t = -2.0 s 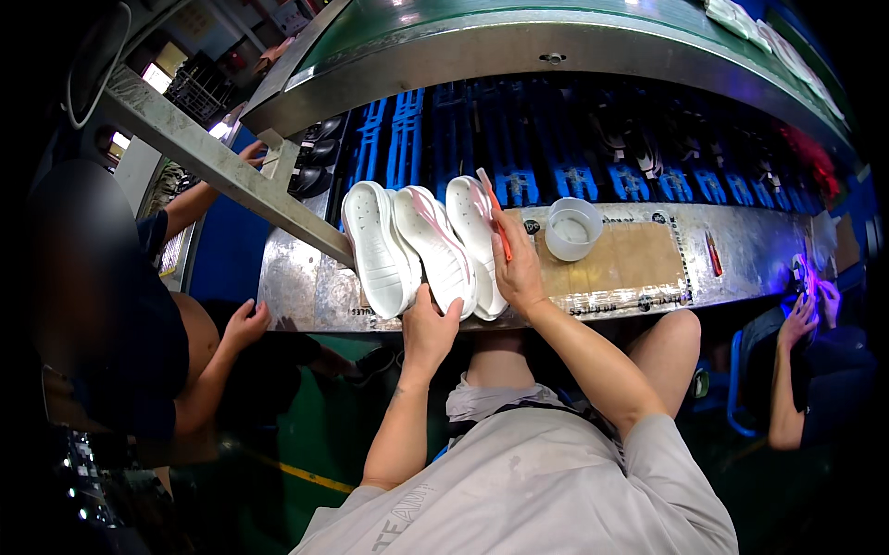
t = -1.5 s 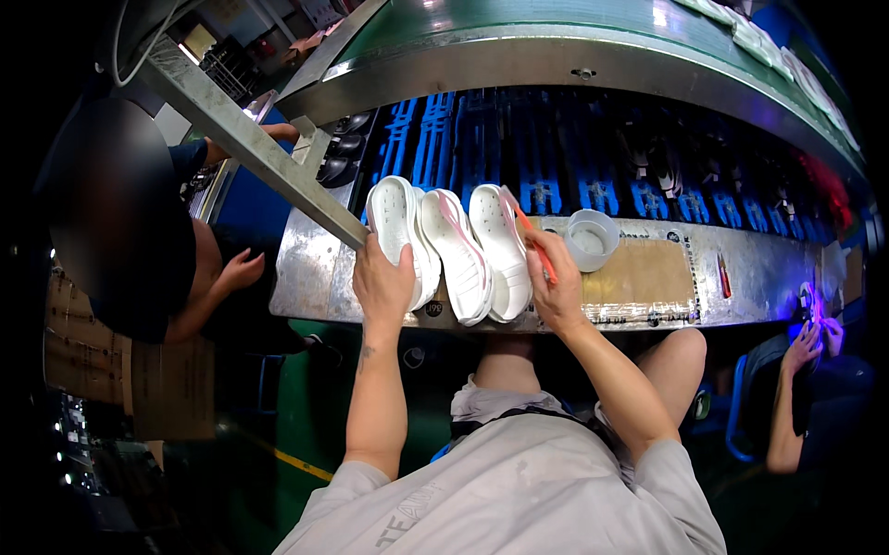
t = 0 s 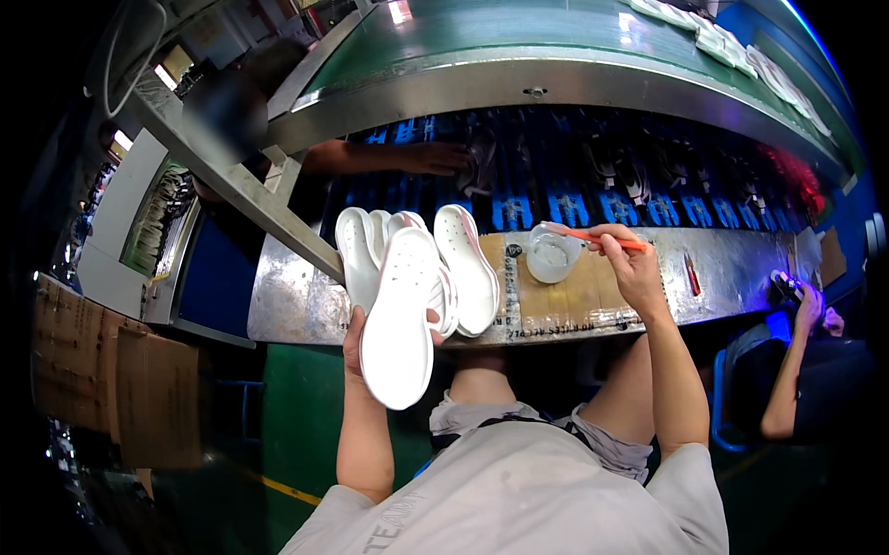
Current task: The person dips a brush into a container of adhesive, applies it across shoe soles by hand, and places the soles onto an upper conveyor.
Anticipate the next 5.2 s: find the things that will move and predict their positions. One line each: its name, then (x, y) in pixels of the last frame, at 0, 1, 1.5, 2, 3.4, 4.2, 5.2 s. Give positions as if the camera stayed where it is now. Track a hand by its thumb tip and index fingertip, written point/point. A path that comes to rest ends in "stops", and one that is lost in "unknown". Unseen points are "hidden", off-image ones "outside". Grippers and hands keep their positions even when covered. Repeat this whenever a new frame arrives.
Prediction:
orange-handled brush: (594, 237) (549, 309) (553, 345) (563, 306) (629, 290) (569, 242) (567, 259)
white and pink shoe sole: (400, 316) (468, 296) (454, 258) (475, 252) outside hidden hidden
white and pink shoe sole: (406, 225) (406, 225) (406, 225) (406, 225) (420, 265) (413, 288) (421, 310)
left hand: (348, 306)/(413, 290) (433, 275)/(484, 268) (430, 260)/(453, 222) (481, 289)/(457, 224) (440, 291)/(405, 302) (438, 338)/(395, 316) (411, 341)/(454, 302)
right hand: (603, 237)/(593, 236) (558, 313)/(550, 306) (561, 342)/(551, 346) (575, 290)/(546, 307) (647, 293)/(630, 290) (564, 240)/(566, 245) (577, 254)/(570, 252)

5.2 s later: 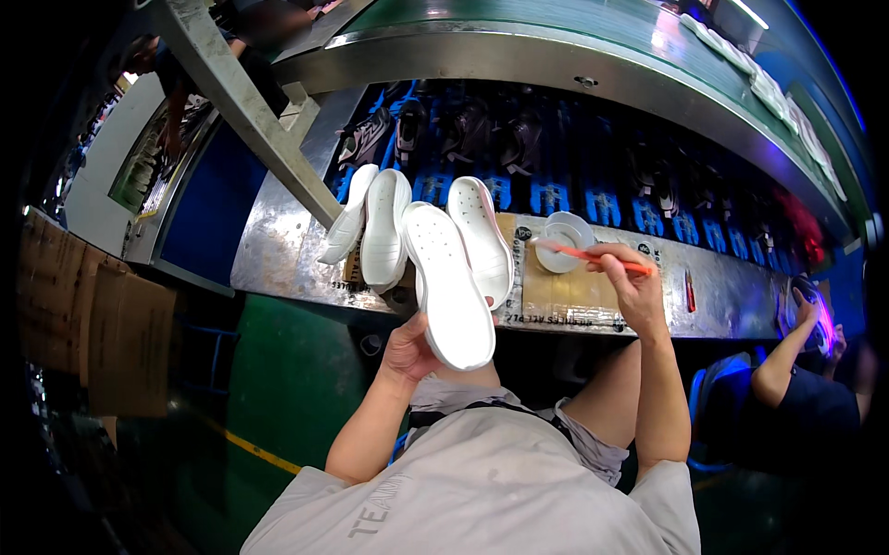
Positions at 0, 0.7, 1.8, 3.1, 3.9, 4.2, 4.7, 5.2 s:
orange-handled brush: (594, 257) (570, 297) (598, 317) (606, 311) (599, 257) (573, 235) (597, 233) (568, 260)
white and pink shoe sole: (447, 284) (468, 223) (509, 272) hidden hidden hidden hidden hidden
white and pink shoe sole: (347, 215) (347, 215) (347, 215) (346, 213) (371, 230) (340, 248) (425, 276) (471, 327)
left hand: (423, 316)/(469, 279) (487, 300)/(479, 225) (529, 294)/(523, 237) (336, 194)/(319, 209) (379, 242)/(348, 214) (354, 234)/(341, 235) (399, 274)/(434, 242) (453, 284)/(509, 321)
right hand: (607, 254)/(597, 250) (580, 300)/(573, 295) (624, 306)/(582, 311) (627, 317)/(609, 311) (611, 252)/(599, 251) (575, 229)/(574, 235) (600, 232)/(596, 228) (578, 257)/(565, 259)

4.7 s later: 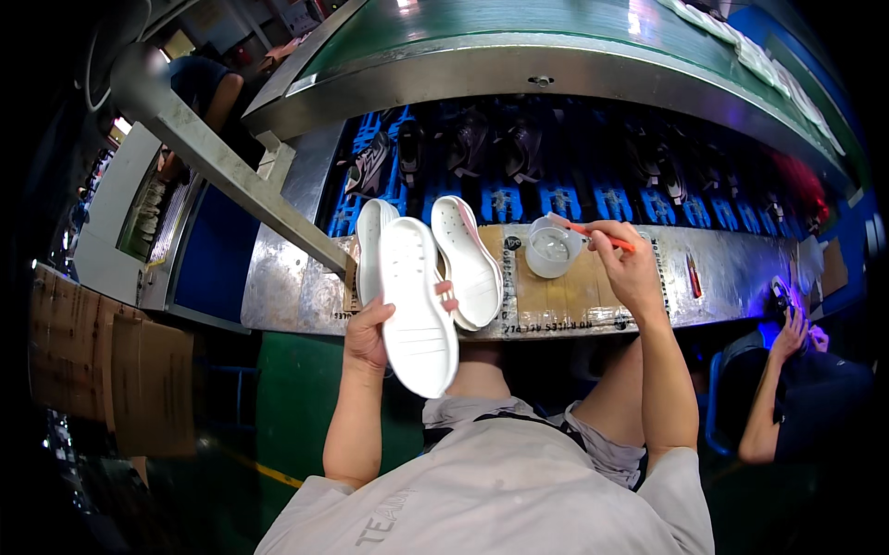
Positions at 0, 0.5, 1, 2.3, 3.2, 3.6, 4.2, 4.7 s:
orange-handled brush: (592, 234) (561, 271) (543, 298) (630, 284) (598, 279) (577, 246) (573, 237) (552, 268)
white and pink shoe sole: (417, 305) (462, 354) (467, 294) (495, 281) (355, 6) stops
white and pink shoe sole: (372, 247) (372, 247) (372, 247) (372, 247) (368, 258) (362, 246) (430, 294) (457, 342)
left hand: (391, 306)/(426, 266) (443, 311)/(506, 341) (433, 279)/(470, 254) (466, 261)/(514, 240) (368, 243)/(341, 255) (374, 254)/(346, 248) (395, 289)/(436, 262) (425, 299)/(495, 326)
right hand: (595, 234)/(590, 229) (571, 267)/(558, 270) (553, 298)/(542, 295) (656, 293)/(636, 285) (619, 281)/(603, 277) (586, 241)/(582, 243) (582, 233)/(578, 232) (562, 265)/(549, 266)

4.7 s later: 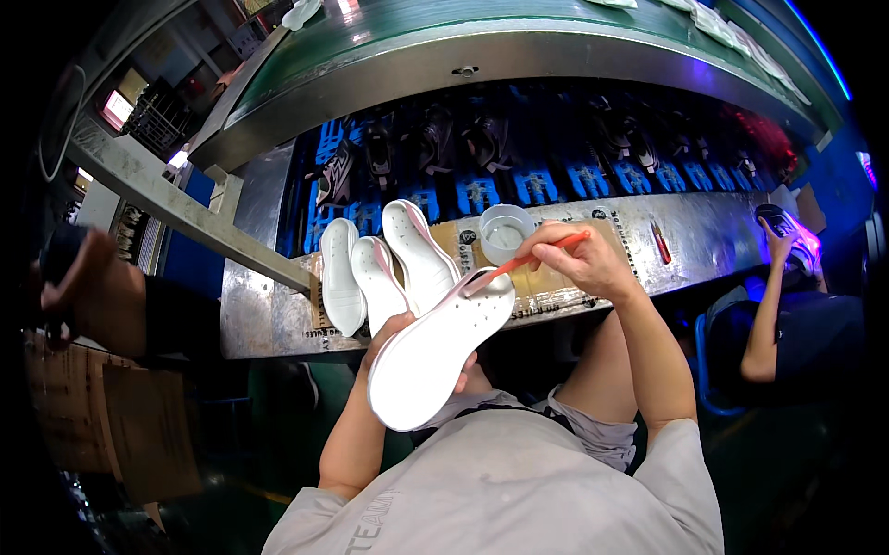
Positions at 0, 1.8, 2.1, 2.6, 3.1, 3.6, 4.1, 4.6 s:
orange-handled brush: (525, 259) (566, 253) (585, 260) (579, 266) (536, 232) (519, 224) (510, 252) (471, 303)
white and pink shoe sole: (438, 348) (385, 312) (356, 186) outside outside outside hidden hidden
white and pink shoe sole: (381, 283) (381, 283) (381, 283) (381, 283) (375, 292) (382, 332) (382, 308) (364, 287)
left hand: (398, 309)/(474, 327) (354, 323)/(372, 289) (331, 232)/(352, 187) (307, 71)/(320, 71) (387, 328)/(349, 314) (354, 356)/(397, 339) (379, 344)/(415, 314) (391, 344)/(403, 287)
right hand: (535, 256)/(522, 258) (586, 250)/(564, 248) (609, 259)/(592, 257) (602, 265)/(585, 266) (542, 227)/(535, 230) (521, 221)/(521, 220) (521, 251)/(508, 249) (483, 308)/(473, 299)

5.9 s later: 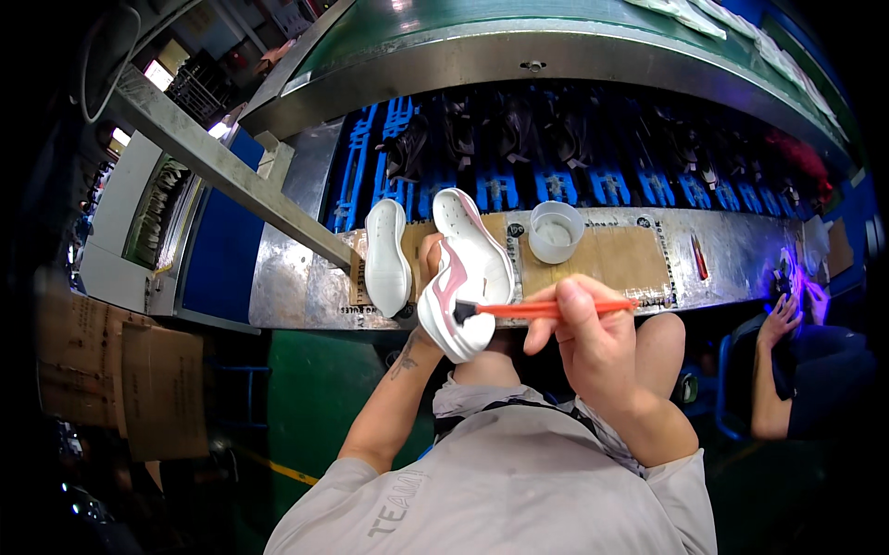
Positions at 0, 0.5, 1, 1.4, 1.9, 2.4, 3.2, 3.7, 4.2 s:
orange-handled brush: (542, 309) (622, 272) (620, 290) (596, 267) (567, 228) (584, 225) (530, 292) (532, 314) (531, 340)
white and pink shoe sole: (456, 298) (453, 204) outside outside outside hidden hidden hidden hidden
white and pink shoe sole: (471, 239) (471, 239) (471, 239) (461, 234) (440, 263) (433, 283) (407, 255) (441, 309) (453, 282)
white and pink shoe sole: hidden hidden hidden hidden (462, 286) (404, 231) stops
left hand: (488, 290)/(455, 243) (386, 260)/(479, 214) (440, 109)/(442, 134) (500, 261)/(447, 243) (464, 294)/(409, 246) (417, 281)/(451, 269) (428, 299)/(435, 243) (489, 302)/(449, 237) (482, 277)/(444, 222)
right hand: (569, 282)/(527, 305) (649, 279)/(626, 271) (640, 294)/(622, 289) (608, 265)/(595, 262) (563, 228)/(565, 233) (588, 223)/(585, 220) (542, 299)/(536, 294) (545, 308)/(529, 310) (537, 331)/(516, 340)

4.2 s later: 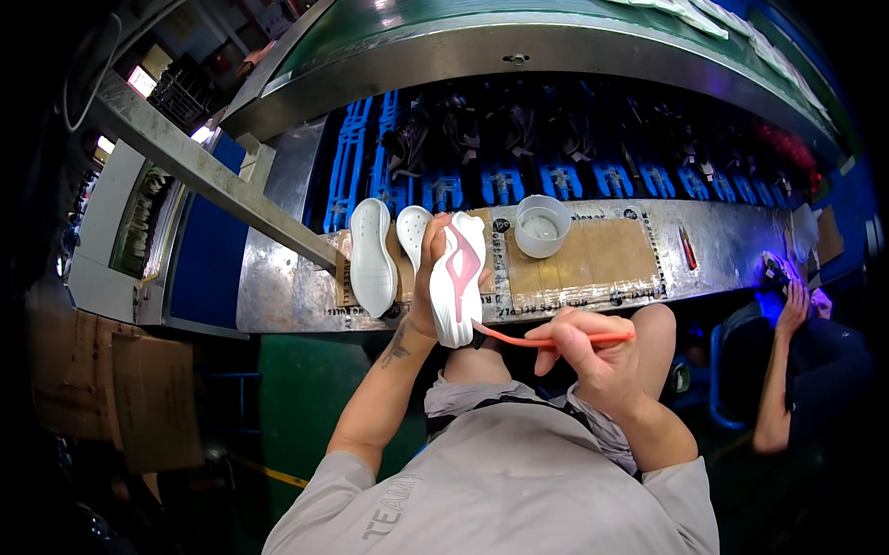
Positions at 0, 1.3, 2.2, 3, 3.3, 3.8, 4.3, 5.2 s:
orange-handled brush: (549, 340) (606, 285) (566, 212) (532, 276) (538, 284) (518, 333) (530, 286) (599, 278)
white and pink shoe sole: (457, 279) outside hidden hidden hidden hidden hidden hidden
white and pink shoe sole: (413, 236) (413, 236) (427, 277) (415, 245) (394, 248) (437, 287) (450, 287) outside
left hand: (485, 272)/(446, 217) (419, 92)/(430, 92) (402, 286)/(442, 267) (433, 295)/(442, 239) (456, 303)/(431, 240) (475, 284)/(443, 229) (456, 275)/(431, 241) (368, 125)/(372, 125)
right hand: (556, 330)/(533, 340) (626, 286)/(608, 281) (566, 208)/(565, 208) (542, 281)/(531, 275) (549, 282)/(537, 283) (533, 327)/(515, 328) (554, 265)/(515, 282) (619, 283)/(600, 276)

